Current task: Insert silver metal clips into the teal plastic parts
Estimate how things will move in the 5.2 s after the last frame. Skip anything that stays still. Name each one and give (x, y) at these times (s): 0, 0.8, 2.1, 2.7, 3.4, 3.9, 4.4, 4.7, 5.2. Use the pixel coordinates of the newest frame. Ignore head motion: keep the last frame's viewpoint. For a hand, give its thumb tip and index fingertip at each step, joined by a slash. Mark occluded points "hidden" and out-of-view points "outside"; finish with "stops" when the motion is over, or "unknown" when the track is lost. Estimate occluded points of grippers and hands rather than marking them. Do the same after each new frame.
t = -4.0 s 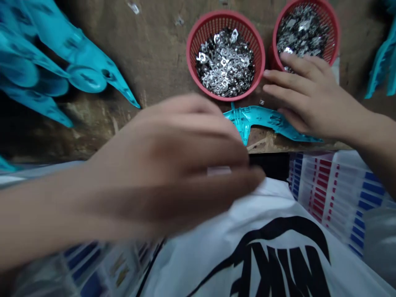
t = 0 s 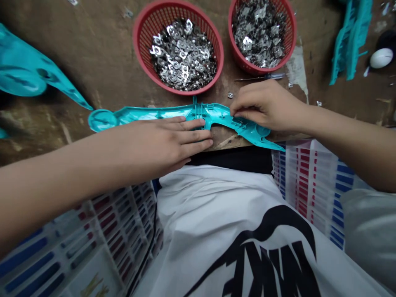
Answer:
teal plastic part: (199, 116) (200, 116) (193, 120) (191, 124) (190, 122) (194, 123) (195, 122) (193, 121) (190, 121)
small screwdriver: (261, 78) (261, 78) (261, 83) (241, 119) (239, 122) (233, 121) stops
left hand: (186, 152)/(215, 148) (186, 151)/(213, 145) (187, 146)/(207, 133) (185, 150)/(202, 136) (184, 146)/(199, 136) (187, 148)/(199, 146) (189, 146)/(202, 145) stops
right hand: (232, 114)/(224, 119) (234, 118)/(230, 118) (267, 93)/(269, 93) (242, 125)/(243, 119) (237, 126)/(241, 123) (246, 122)/(243, 126) (245, 120)/(241, 123) (246, 120)/(239, 122) (245, 122)/(246, 126)

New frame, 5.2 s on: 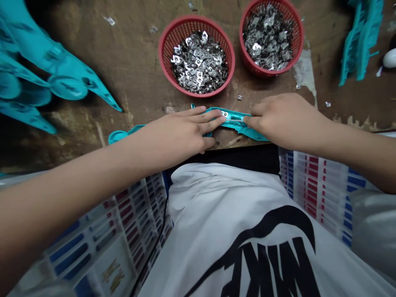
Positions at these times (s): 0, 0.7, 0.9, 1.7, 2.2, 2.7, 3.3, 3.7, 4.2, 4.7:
small screwdriver: (243, 121) (243, 121) (243, 122) (244, 122) (243, 120) (251, 118) (269, 91) (267, 92) (257, 103) (247, 105)
right hand: (253, 122)/(254, 126) (252, 121)/(250, 124) (249, 122)/(249, 126) (249, 121)/(250, 123) (250, 122)/(251, 125) (254, 119)/(250, 124) (247, 105)/(239, 109) (244, 108)/(238, 112) (243, 114)/(240, 117) (238, 109)/(234, 111)

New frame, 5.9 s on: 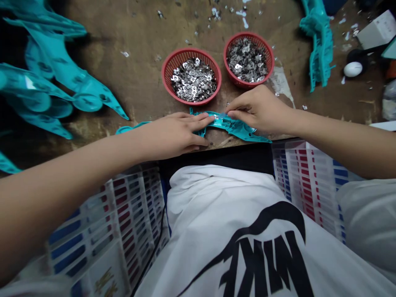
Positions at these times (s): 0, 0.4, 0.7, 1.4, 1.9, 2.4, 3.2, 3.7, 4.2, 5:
teal plastic part: (198, 123) (198, 123) (198, 124) (201, 132) (204, 133) (205, 133) stops
small screwdriver: (230, 108) (232, 101) (235, 98) stops
left hand: (196, 145)/(207, 146) (198, 146)/(206, 147) (197, 149)/(206, 149) (197, 148)/(212, 143) (199, 151)/(215, 143) (200, 152)/(219, 143) (200, 152)/(218, 143) (201, 153)/(220, 144) stops
right hand: (225, 115)/(221, 118) (239, 109)/(232, 110) (236, 113)/(229, 111) (226, 137)/(220, 129) (225, 136)/(219, 128) (226, 138)/(219, 133) (226, 138)/(220, 135) (226, 139)/(220, 132) (228, 139)/(223, 137) (227, 140)/(223, 135)

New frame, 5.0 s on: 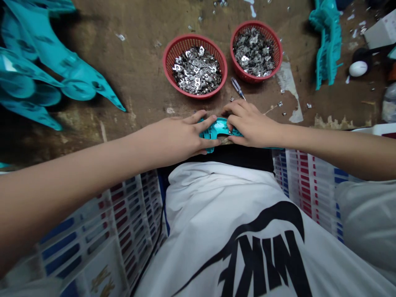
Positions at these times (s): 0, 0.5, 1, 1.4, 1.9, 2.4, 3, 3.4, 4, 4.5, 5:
teal plastic part: (209, 131) (209, 131) (209, 132) (205, 133) (210, 131) (234, 74) (328, 19) (322, 21) (324, 17) (319, 15) (317, 15)
left hand: (203, 150)/(225, 142) (203, 150)/(225, 143) (201, 149)/(219, 143) (193, 142)/(216, 130) (188, 136)/(207, 118) (180, 121)/(217, 90) (195, 133)/(204, 134) (191, 138)/(202, 139) (190, 140)/(202, 141) (191, 138)/(205, 142) (186, 145)/(203, 147)
right hand: (229, 136)/(226, 131) (228, 137)/(227, 134) (227, 123)/(225, 126) (257, 100)/(255, 105) (235, 142)/(217, 117) (265, 80)/(247, 37) (323, 35)/(326, 41) (308, 43)/(319, 46) (314, 36)/outside (303, 38)/(307, 15) (305, 35)/(305, 13)

